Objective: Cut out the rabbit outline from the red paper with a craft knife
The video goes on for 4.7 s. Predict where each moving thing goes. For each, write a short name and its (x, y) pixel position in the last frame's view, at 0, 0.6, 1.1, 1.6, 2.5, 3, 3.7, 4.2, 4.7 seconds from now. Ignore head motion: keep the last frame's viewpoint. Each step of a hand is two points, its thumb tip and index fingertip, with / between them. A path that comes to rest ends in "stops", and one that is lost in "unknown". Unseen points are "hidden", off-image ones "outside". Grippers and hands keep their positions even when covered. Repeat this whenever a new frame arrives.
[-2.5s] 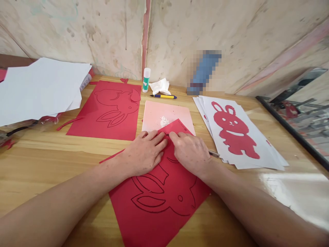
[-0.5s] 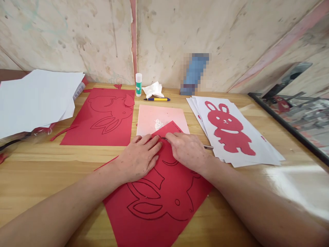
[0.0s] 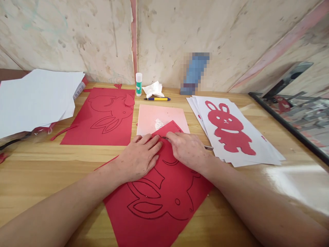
slim metal craft knife: (188, 143) (187, 139) (187, 134) (186, 132) (189, 133) (192, 134) (194, 138) (195, 140) (197, 141)
right hand: (175, 140)/(170, 142) (174, 140)/(167, 141) (176, 138)/(169, 140) (176, 138)/(169, 140) (178, 138)/(171, 140) (180, 138)/(174, 141) (180, 139)/(174, 140) (181, 141)/(175, 142) (182, 138)/(178, 138)

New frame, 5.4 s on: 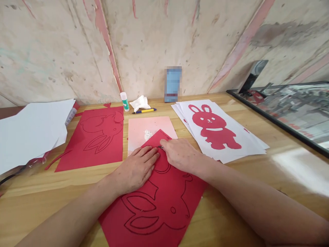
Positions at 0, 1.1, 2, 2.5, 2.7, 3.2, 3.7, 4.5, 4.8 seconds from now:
red paper sheet with black rabbit outline: (153, 193) (154, 193) (154, 193) (154, 193) (154, 193) (154, 193) (154, 193) (157, 188) (162, 192)
slim metal craft knife: (182, 149) (181, 151) (182, 151) (182, 152) (182, 152) (183, 153) (188, 141) (184, 138) (177, 136)
left hand: (154, 167)/(160, 155) (154, 167)/(160, 154) (155, 168)/(161, 155) (154, 168)/(162, 156) (154, 168)/(162, 156) (154, 168)/(162, 156) (153, 167)/(160, 156) (150, 163)/(153, 152) (153, 169)/(156, 159)
right hand: (167, 150)/(164, 149) (168, 150)/(165, 152) (171, 152)/(167, 152) (170, 151)/(166, 152) (170, 152)/(166, 153) (171, 152)/(168, 154) (171, 144)/(174, 140) (177, 139)/(169, 136) (168, 137)/(162, 134)

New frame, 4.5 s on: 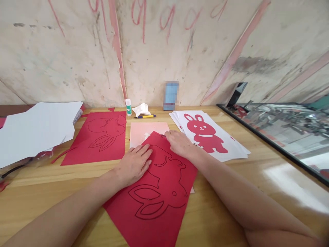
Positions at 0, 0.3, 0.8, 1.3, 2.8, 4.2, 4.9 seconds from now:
red paper sheet with black rabbit outline: (155, 183) (159, 185) (162, 180) (165, 176) stops
slim metal craft knife: (179, 141) (173, 139) (165, 137) (171, 145) (170, 144) (173, 144) (175, 144)
left hand: (149, 160)/(152, 151) (153, 166)/(155, 158) (155, 169)/(155, 161) (154, 167)/(155, 158) (152, 163)/(152, 156) stops
right hand: (174, 141)/(167, 139) (166, 139)/(160, 137) (156, 141)/(154, 140) (162, 148)/(158, 149) (161, 147)/(157, 151) (165, 147)/(161, 151) (167, 147)/(162, 150)

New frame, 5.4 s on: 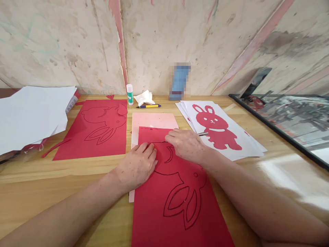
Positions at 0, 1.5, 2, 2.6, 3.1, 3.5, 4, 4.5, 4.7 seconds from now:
right hand: (178, 141)/(171, 144) (179, 140)/(172, 143) (178, 140)/(173, 143) (176, 140)/(173, 143) (176, 142)/(172, 144) (177, 142)/(173, 143) (179, 142)/(174, 144) (173, 136)/(172, 138) (171, 135)/(169, 138)

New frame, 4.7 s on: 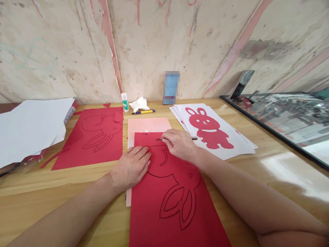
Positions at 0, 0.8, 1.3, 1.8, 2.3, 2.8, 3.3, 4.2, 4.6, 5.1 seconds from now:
red paper sheet with black rabbit outline: (168, 178) (168, 178) (168, 178) (170, 179) (163, 173) (163, 165) (173, 163) (168, 169) (168, 170) (168, 172)
slim metal craft knife: (177, 139) (176, 138) (176, 137) (175, 137) (178, 130) (176, 133) (181, 127) (179, 131) (180, 130) (181, 130)
left hand: (148, 161)/(152, 156) (136, 144)/(136, 135) (139, 144)/(135, 133) (148, 145)/(144, 142) (122, 152)/(118, 152) (115, 160)/(107, 164) (132, 173)/(120, 178) (157, 188)/(153, 168) (159, 190)/(155, 168) (160, 190)/(155, 169)
right hand: (165, 139)/(163, 141) (164, 137)/(162, 136) (164, 136)/(161, 136) (163, 136)/(160, 135) (171, 125)/(167, 125) (161, 137)/(165, 135) (171, 130)/(166, 125) (164, 134)/(161, 133) stops

